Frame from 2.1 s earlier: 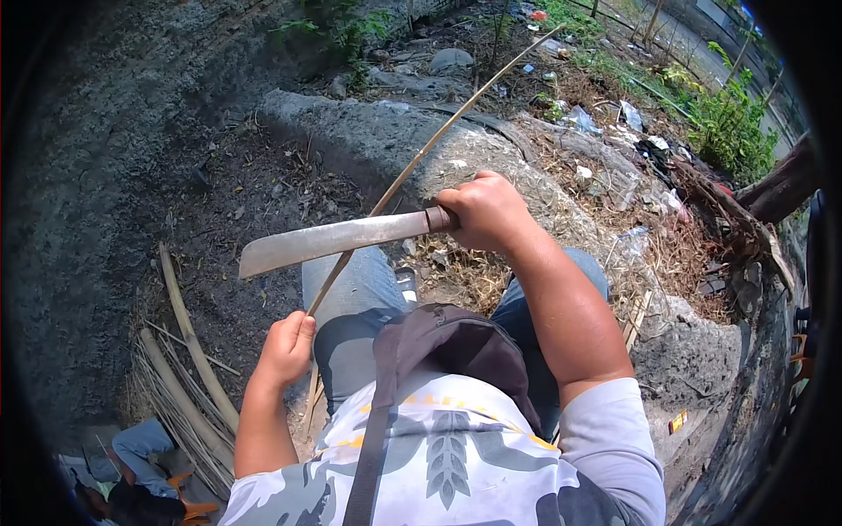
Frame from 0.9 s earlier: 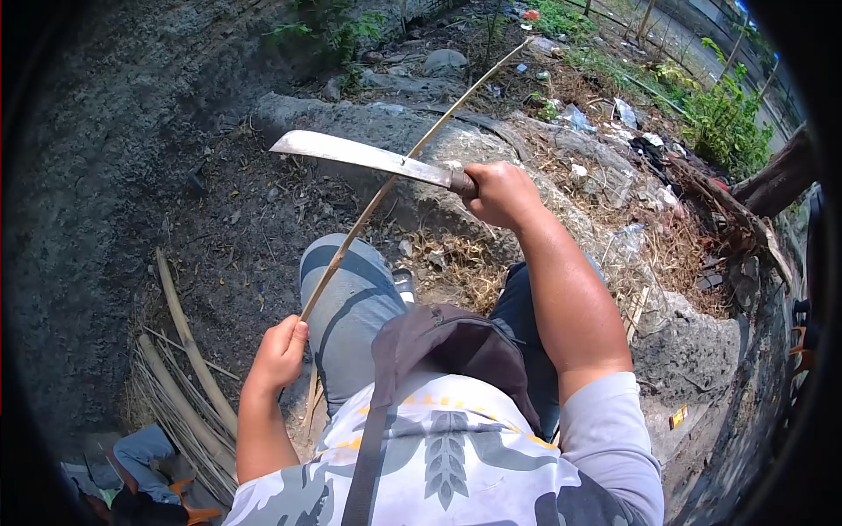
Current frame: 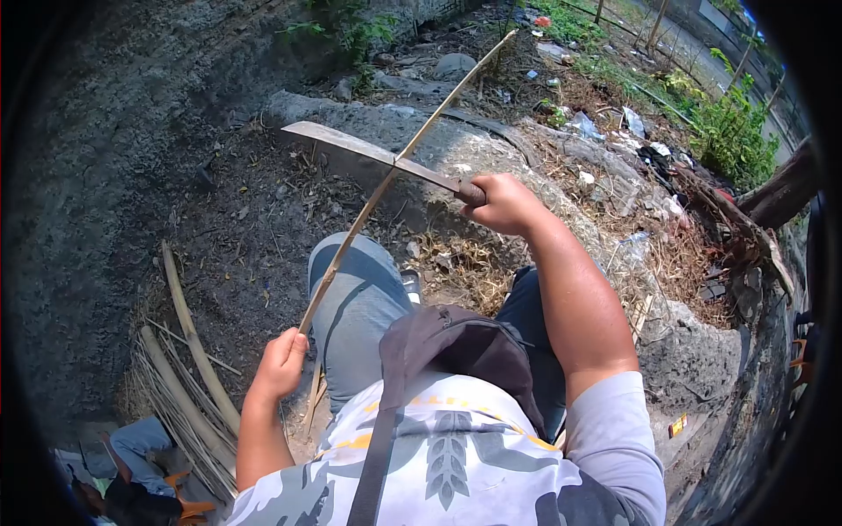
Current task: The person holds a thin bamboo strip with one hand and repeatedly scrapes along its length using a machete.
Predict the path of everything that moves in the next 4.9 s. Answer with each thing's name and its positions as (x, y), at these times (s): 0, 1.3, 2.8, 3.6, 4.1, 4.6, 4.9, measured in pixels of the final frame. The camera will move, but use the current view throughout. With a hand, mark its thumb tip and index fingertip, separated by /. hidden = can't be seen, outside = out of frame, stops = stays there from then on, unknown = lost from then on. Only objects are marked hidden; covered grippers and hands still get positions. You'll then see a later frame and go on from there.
machete with wooden handle: (388, 156) (372, 143) (399, 156) (366, 197) (381, 186) (408, 137) (354, 233)
thin bamboo strip: (385, 183) (426, 210) (400, 203) (400, 175) stops
left hand: (302, 334)/(303, 350) (324, 348)/(317, 348) (309, 326)/(307, 341) (330, 302)/(343, 320) (330, 305)/(338, 322) (323, 308)/(331, 323) (331, 302)/(338, 317)
right hand: (466, 212)/(472, 200) (448, 216)/(461, 203) (478, 201)/(492, 190) (459, 224)/(472, 209) (464, 218)/(477, 204) (480, 185)/(492, 178) (453, 218)/(459, 208)

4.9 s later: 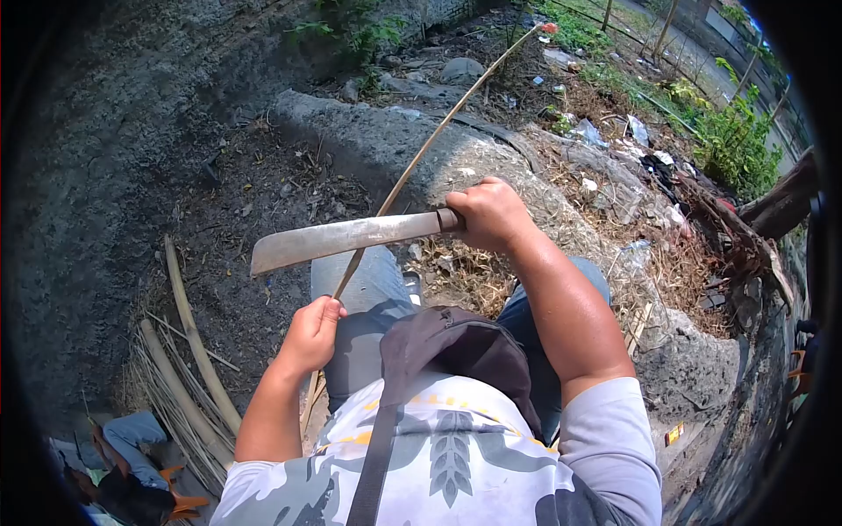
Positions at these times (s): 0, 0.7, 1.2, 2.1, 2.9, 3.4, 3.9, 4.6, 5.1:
machete with wooden handle: (358, 233) (450, 118) (393, 157) (419, 129) (445, 113) (515, 97) (398, 137) (358, 214) (356, 205)
thin bamboo strip: (404, 178) (401, 209) (392, 183) (347, 181) (392, 199) (379, 222) (366, 161) (405, 173) (404, 184)
left hand: (333, 300)/(339, 316) (322, 327)/(323, 337) (321, 319)/(325, 332) (270, 328)/(272, 345) (296, 329)/(294, 341) (280, 342)/(273, 355) (291, 316)/(296, 332) (362, 313)/(343, 315) (367, 327)/(351, 329)
right hand: (456, 220)/(462, 211) (501, 185)/(502, 177) (484, 201)/(488, 192) (483, 196)/(494, 188) (493, 185)/(503, 179) (543, 171)/(547, 168) (495, 186)/(506, 179) (466, 218)/(469, 205) (470, 229)/(464, 217)

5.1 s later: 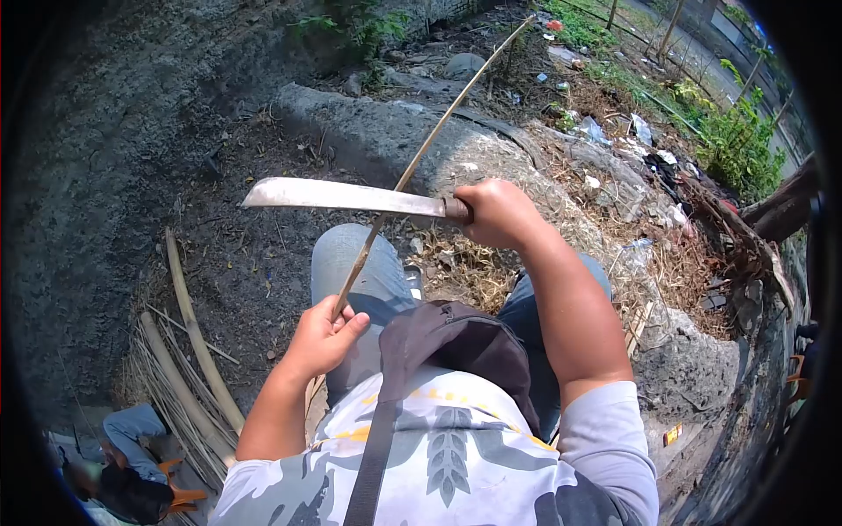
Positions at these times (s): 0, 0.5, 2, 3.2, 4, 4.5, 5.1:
machete with wooden handle: (358, 197) (365, 205) (375, 183) (388, 171) (372, 194) (379, 153) (363, 171)
thin bamboo strip: (407, 176) (417, 168) (406, 164) (406, 168) (421, 164) (411, 163) (407, 154)
left hand: (367, 320)/(351, 321) (369, 301)/(356, 311) (336, 291)/(337, 306) (335, 297)/(338, 311) (333, 286)/(331, 297) (330, 299)/(325, 310) (328, 296)/(326, 311)
right hand: (472, 223)/(466, 211) (471, 224)/(465, 215) (479, 219)/(471, 205) (483, 208)/(481, 198) (478, 206)/(480, 194) (479, 187)/(484, 179) (464, 200)/(466, 187)

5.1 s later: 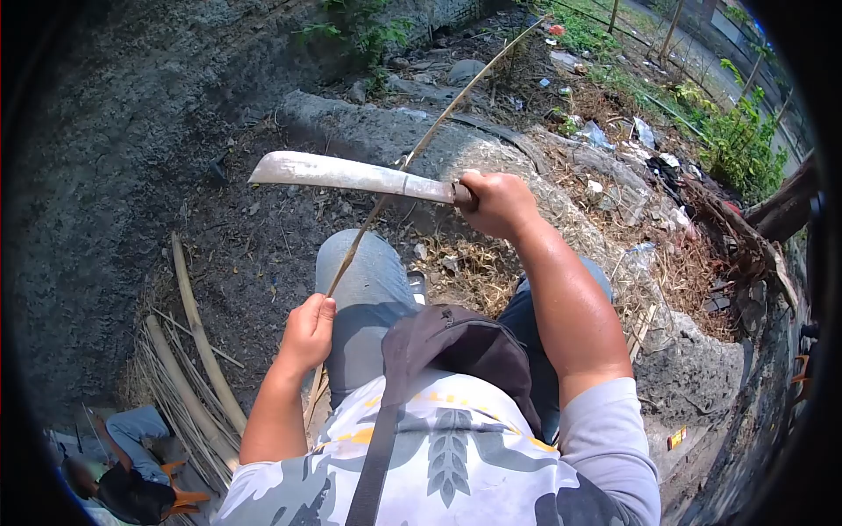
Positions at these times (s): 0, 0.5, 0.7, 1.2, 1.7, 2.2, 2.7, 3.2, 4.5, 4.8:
machete with wooden handle: (366, 178) (396, 170) (388, 175) (401, 169) (354, 220) (392, 173) (459, 114) (372, 229) (536, 66) (541, 65)
thin bamboo strip: (409, 160) (405, 194) (402, 190) (402, 201) (414, 201) (408, 191) (386, 206) (399, 192) (387, 189) (385, 193)
left hand: (331, 299)/(330, 314) (327, 312)/(319, 326) (318, 315)/(315, 328) (321, 310)/(317, 320) (340, 299)/(332, 312) (323, 311)/(318, 324) (294, 333)/(286, 349) (314, 323)/(308, 339) (292, 344)/(288, 358) (298, 348)/(296, 354)
right hand: (465, 205)/(467, 193) (490, 202)/(486, 191) (481, 211)/(479, 201) (479, 212)/(488, 202) (444, 251)/(447, 237) (482, 214)/(478, 206) (511, 178)/(518, 174) (468, 225)/(470, 216) (527, 153)/(538, 160) (519, 148)/(525, 153)

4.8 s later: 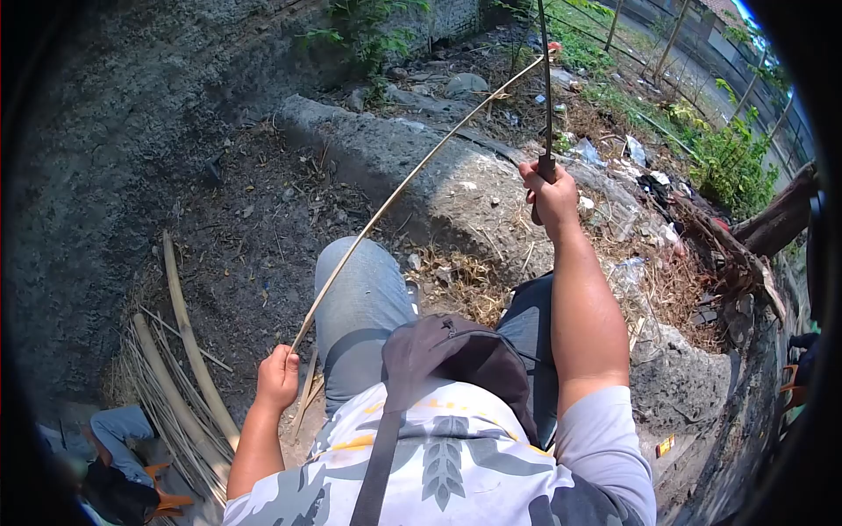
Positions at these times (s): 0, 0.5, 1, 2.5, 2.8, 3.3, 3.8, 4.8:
machete with wooden handle: (547, 85) (504, 90) (384, 197) (414, 188) (398, 185) (386, 213) (409, 170) (408, 197)
thin bamboo strip: (388, 203) (395, 214) (384, 183) (383, 233) (386, 230) (374, 238) (380, 225) (369, 236)
left hand: (296, 353)/(293, 359) (313, 356)/(303, 344) (310, 340)/(308, 327) (304, 335)/(297, 349) (301, 342)/(299, 357) (298, 347)/(295, 363) (299, 343)/(298, 362) (267, 339)/(264, 361)
right hand: (521, 164)/(526, 169) (504, 176)/(516, 177) (484, 213)/(486, 201) (474, 230)/(484, 218) (467, 232)/(480, 221) (460, 240)/(475, 228) (480, 221)/(489, 213) (496, 207)/(501, 202)

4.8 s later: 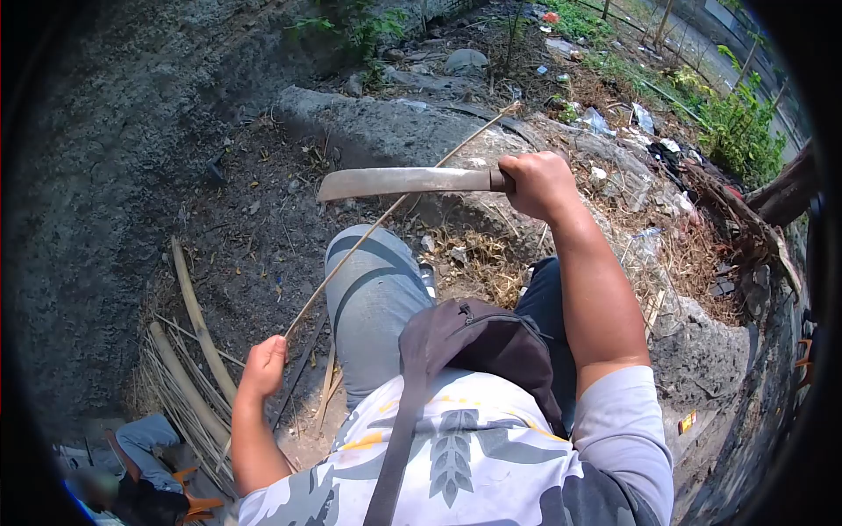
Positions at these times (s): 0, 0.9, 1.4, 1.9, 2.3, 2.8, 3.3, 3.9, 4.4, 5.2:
machete with wooden handle: (416, 179) (473, 108) (395, 223) (413, 157) (488, 127) (463, 112) (450, 115) (403, 184) (465, 105) (451, 128)
thin bamboo strip: (379, 222) (380, 239) (380, 239) (359, 219) (388, 244) (366, 240) (378, 227) (382, 236) (394, 225) (389, 223)
left hand: (282, 338)/(281, 360) (283, 372)/(282, 394) (287, 359)/(287, 380) (281, 359)/(287, 382) (294, 368)/(293, 386) (310, 374)/(300, 380) (326, 344)/(328, 352) (325, 344)/(322, 361) (336, 335)/(330, 353) (333, 332)/(331, 347)
right hand: (509, 183)/(514, 177) (537, 170)/(540, 163) (486, 211)/(488, 200) (502, 191)/(502, 181) (535, 179)/(535, 174) (511, 172)/(524, 168) (502, 185)/(513, 176) (500, 204)/(499, 195) (506, 191)/(510, 183) (514, 185)/(513, 177)

